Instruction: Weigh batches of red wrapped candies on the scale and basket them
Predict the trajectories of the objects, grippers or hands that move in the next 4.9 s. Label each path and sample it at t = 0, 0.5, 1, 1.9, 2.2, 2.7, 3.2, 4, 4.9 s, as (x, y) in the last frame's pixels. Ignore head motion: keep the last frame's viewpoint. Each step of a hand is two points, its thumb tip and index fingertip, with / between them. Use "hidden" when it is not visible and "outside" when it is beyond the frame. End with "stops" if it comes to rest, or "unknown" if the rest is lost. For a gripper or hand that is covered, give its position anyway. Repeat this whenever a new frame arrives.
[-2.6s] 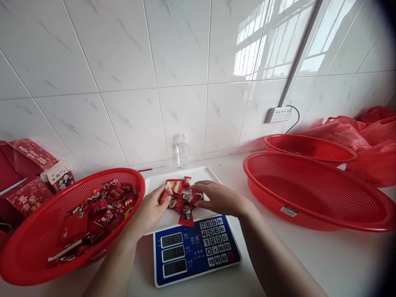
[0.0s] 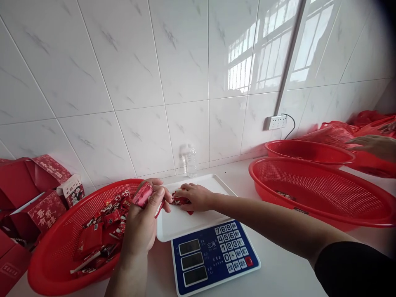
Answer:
bunch of red wrapped candies: (183, 200) (211, 175) (231, 179) (286, 189) stops
red candy packet with white round label: (145, 196) (149, 192) (170, 194) (191, 196) (193, 201) (188, 200) (200, 199) (205, 212) (197, 188)
left hand: (164, 186)/(162, 186) (166, 186)/(162, 182) (181, 199)/(176, 186) (190, 194)/(191, 192) (191, 199)/(200, 208) (183, 192)/(183, 210) (200, 204)/(200, 214) (197, 201)/(197, 219) (145, 204)/(147, 204)
right hand: (181, 209)/(174, 196) (216, 179)/(205, 171) unknown

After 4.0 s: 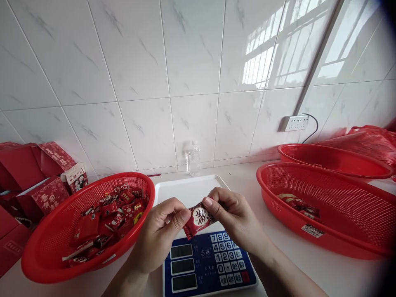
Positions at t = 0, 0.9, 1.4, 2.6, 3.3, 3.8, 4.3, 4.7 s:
red candy packet with white round label: (200, 218) (196, 188) stops
shiny red square candy packet: hidden hidden hidden hidden (192, 190) (198, 192) (209, 201) hidden
long red candy packet with white edge: hidden hidden hidden hidden (196, 228) (189, 224) (172, 202) (186, 203)
bright red candy packet with black and white lettering: hidden hidden hidden hidden (181, 235) (177, 234) (163, 218) (178, 221)
left hand: (189, 209)/(187, 228) (140, 200)/(143, 200) (130, 214)/(125, 210) unknown
right hand: (203, 198)/(212, 214) (207, 193)/(203, 186) (207, 197)/(200, 190) (205, 201)/(196, 191) (197, 187)/(187, 184) (193, 193)/(194, 196) (203, 193)/(199, 191) (184, 211)/(180, 194)

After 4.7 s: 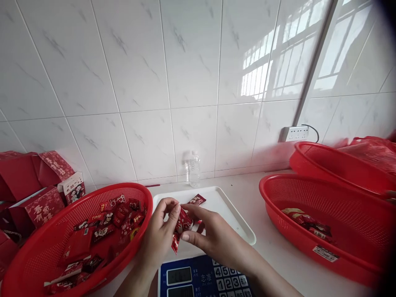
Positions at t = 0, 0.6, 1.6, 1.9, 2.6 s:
long red candy packet with white edge: (184, 220) (185, 209) (211, 206) (211, 206) (205, 204)
bright red candy packet with black and white lettering: (176, 240) (177, 240) (179, 222) (182, 221) (173, 214)
left hand: (179, 204)/(179, 206) (185, 209)/(189, 204) (178, 203)/(173, 197) (179, 205)/(174, 194) (173, 202)/(178, 200)
right hand: (182, 229)/(178, 209) (189, 211)/(184, 213) (183, 221)/(179, 202) (195, 207)/(191, 197) (200, 211)/(198, 200)

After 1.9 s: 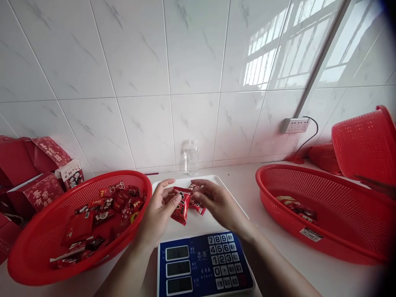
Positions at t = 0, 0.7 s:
long red candy packet with white edge: (198, 201) (204, 190)
bright red candy packet with black and white lettering: (181, 205) (172, 199)
right hand: (194, 193)/(190, 183) (198, 197)/(197, 187)

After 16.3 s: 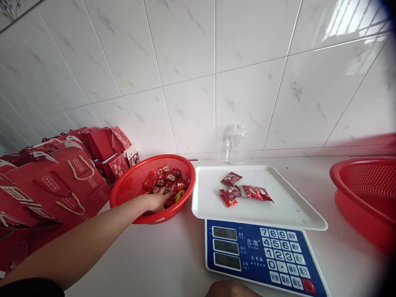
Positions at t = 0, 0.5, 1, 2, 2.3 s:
red candy packet with white flower pattern: hidden hidden (164, 168) (211, 169) (216, 173)
small dark wrapped candy: hidden hidden hidden (266, 206) (254, 188)
left hand: (166, 218)/(174, 195) (165, 198)/(170, 191) (177, 174)/(176, 173) (224, 172)/(219, 168) (226, 176)/(223, 173)

